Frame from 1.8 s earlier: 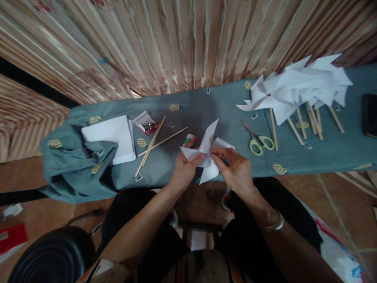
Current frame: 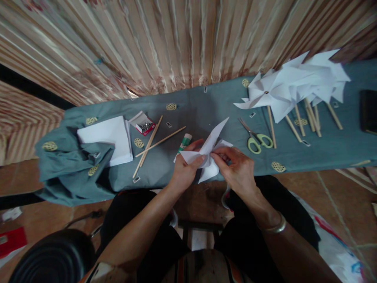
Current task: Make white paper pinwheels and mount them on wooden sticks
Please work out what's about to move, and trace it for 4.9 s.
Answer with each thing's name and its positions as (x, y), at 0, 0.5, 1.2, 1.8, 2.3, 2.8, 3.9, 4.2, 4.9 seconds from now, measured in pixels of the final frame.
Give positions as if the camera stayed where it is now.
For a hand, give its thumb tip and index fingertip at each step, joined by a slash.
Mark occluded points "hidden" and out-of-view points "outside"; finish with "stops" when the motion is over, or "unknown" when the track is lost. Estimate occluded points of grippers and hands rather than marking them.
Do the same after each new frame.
white paper pinwheel: (209, 153) (212, 147) (202, 136) (203, 141) (203, 145) (206, 148) (233, 147) (232, 147) (223, 158)
wooden stick: (148, 145) (148, 145) (148, 145) (148, 145) (148, 145) (148, 145) (155, 136) (156, 136) (166, 140)
left hand: (209, 155)/(204, 142) (222, 158)/(204, 133) (202, 141)/(194, 130) (201, 145)/(194, 132) (202, 150)/(199, 137) (209, 158)/(202, 141) (152, 142)/(155, 139) (154, 140)/(158, 138) (169, 137)/(171, 138)
right hand: (213, 154)/(213, 156) (218, 144)/(223, 145) (223, 144)/(235, 130) (207, 148)/(213, 139) (205, 151)/(208, 148) (205, 154)/(209, 149) (235, 152)/(239, 147) (234, 152)/(237, 148) (228, 162)/(229, 167)

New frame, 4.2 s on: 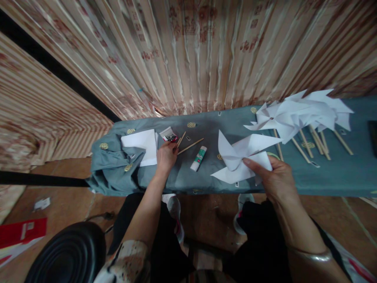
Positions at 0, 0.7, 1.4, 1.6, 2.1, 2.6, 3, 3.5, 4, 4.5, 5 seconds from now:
white paper pinwheel: (242, 156) (234, 163) (233, 157) (230, 156) (222, 159) (220, 160) (218, 159) (221, 164) (223, 160) (229, 173) (240, 174)
wooden stick: (178, 145) (189, 147) (205, 158) (208, 160) (206, 159) (207, 158) (205, 158) (209, 159) (206, 157) (211, 159) (217, 162)
left hand: (176, 149)/(179, 148) (192, 146)/(193, 146) (210, 160)/(211, 158) (219, 169)/(217, 161) (221, 164)/(216, 160) (220, 164)/(213, 155) (217, 163)/(212, 156) (218, 167)/(212, 162) (214, 160)/(214, 157) (213, 162)/(214, 158) (219, 164)/(218, 161)
right hand: (243, 160)/(246, 158) (237, 166)/(239, 171) (234, 162)/(234, 162) (231, 161)/(232, 162) (223, 163)/(224, 164) (221, 164)/(221, 163) (225, 165)/(224, 165) (224, 168)/(224, 167) (225, 164)/(226, 167) (237, 171)/(229, 168) (247, 171)/(239, 160)

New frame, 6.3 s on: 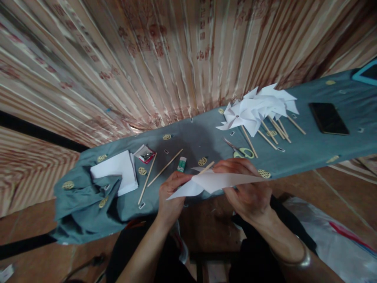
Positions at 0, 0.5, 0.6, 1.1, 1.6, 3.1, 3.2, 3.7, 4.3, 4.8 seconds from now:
white paper pinwheel: (212, 182) (211, 182) (211, 183) (210, 182) (212, 171) (205, 180) stops
wooden stick: (197, 175) (200, 175) (200, 174) (200, 174) hidden (213, 218) (211, 218) (210, 217) (209, 213) (210, 212)
left hand: (195, 183)/(196, 183) (193, 184)/(194, 186) (193, 183)/(194, 185) (192, 183)/(195, 180) (192, 181)/(198, 182) (214, 206)/(211, 196) (215, 207)/(212, 199) (210, 205)/(218, 209) stops
right hand: (220, 173)/(213, 173) (221, 174)/(212, 173) (220, 174)/(211, 173) (221, 174)/(210, 172) (218, 171)/(217, 174) (207, 177)/(206, 175) (207, 177)/(205, 173) (207, 178)/(207, 173) stops

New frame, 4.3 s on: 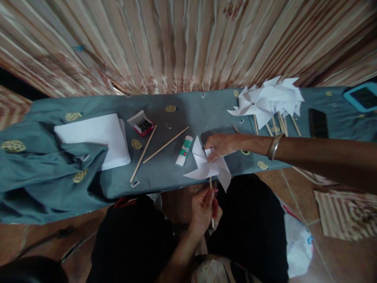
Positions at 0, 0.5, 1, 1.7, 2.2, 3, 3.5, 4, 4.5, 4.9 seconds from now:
white paper pinwheel: (209, 163) (208, 162) (209, 163) (209, 162) (208, 162) (213, 158) (234, 120) (221, 94) (225, 98) (227, 97)
wooden stick: (211, 197) (212, 195) (212, 198) (213, 194) (213, 193) (216, 197) (232, 168) (222, 139) (220, 139) (222, 136)
left hand: (217, 188)/(219, 193) (217, 188)/(220, 192) (217, 189)/(218, 191) (217, 187)/(220, 193) (216, 185)/(221, 191) (221, 187)/(223, 189) (244, 157)/(239, 161) (230, 128)/(227, 133) (231, 132)/(227, 134) (226, 143)/(220, 140)
right hand: (211, 161)/(210, 159) (210, 161)/(210, 159) (211, 161)/(208, 156) (211, 161)/(211, 156) (209, 161)/(210, 157) (212, 146)/(214, 143) (273, 120)/(264, 118) (229, 150)/(220, 159) (219, 161)/(215, 167) (221, 156)/(219, 163)

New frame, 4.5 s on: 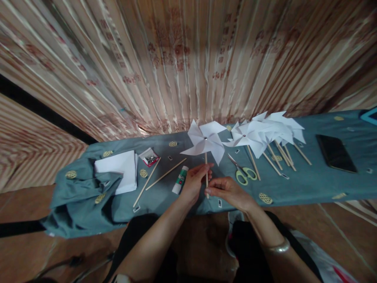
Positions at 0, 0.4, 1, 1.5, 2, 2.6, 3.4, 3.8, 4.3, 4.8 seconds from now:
white paper pinwheel: (206, 138) (209, 137) (211, 139) (210, 141) (209, 141) (210, 141) stops
left hand: (212, 165)/(214, 166) (212, 174)/(209, 170) (214, 178)/(210, 175) stops
right hand: (204, 190)/(206, 197) (207, 186)/(209, 193) (231, 158)/(232, 155) (225, 156)/(228, 154) (223, 158)/(225, 157) (213, 165)/(215, 164) (239, 151)/(239, 152) (231, 155)/(231, 158) (223, 162)/(226, 170) (215, 166)/(220, 175)

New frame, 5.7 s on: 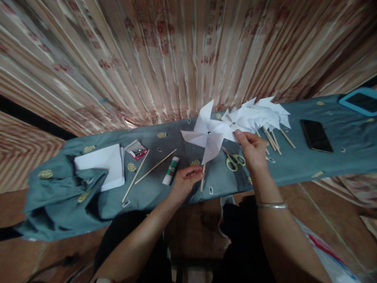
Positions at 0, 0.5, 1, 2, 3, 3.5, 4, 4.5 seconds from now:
white paper pinwheel: (209, 133) (204, 130) (201, 129) (207, 129) (218, 134) (217, 134) (214, 132) (210, 130)
wooden stick: (204, 167) (201, 162) (200, 160) (205, 160) (210, 167) (209, 167) (208, 164) (206, 162)
right hand: (236, 132)/(233, 137) (225, 138)/(227, 142) (215, 147)/(218, 154) (213, 149)/(214, 160) (247, 132)/(245, 130) (244, 133)/(244, 136) (241, 136)/(240, 142) (234, 142)/(234, 146)

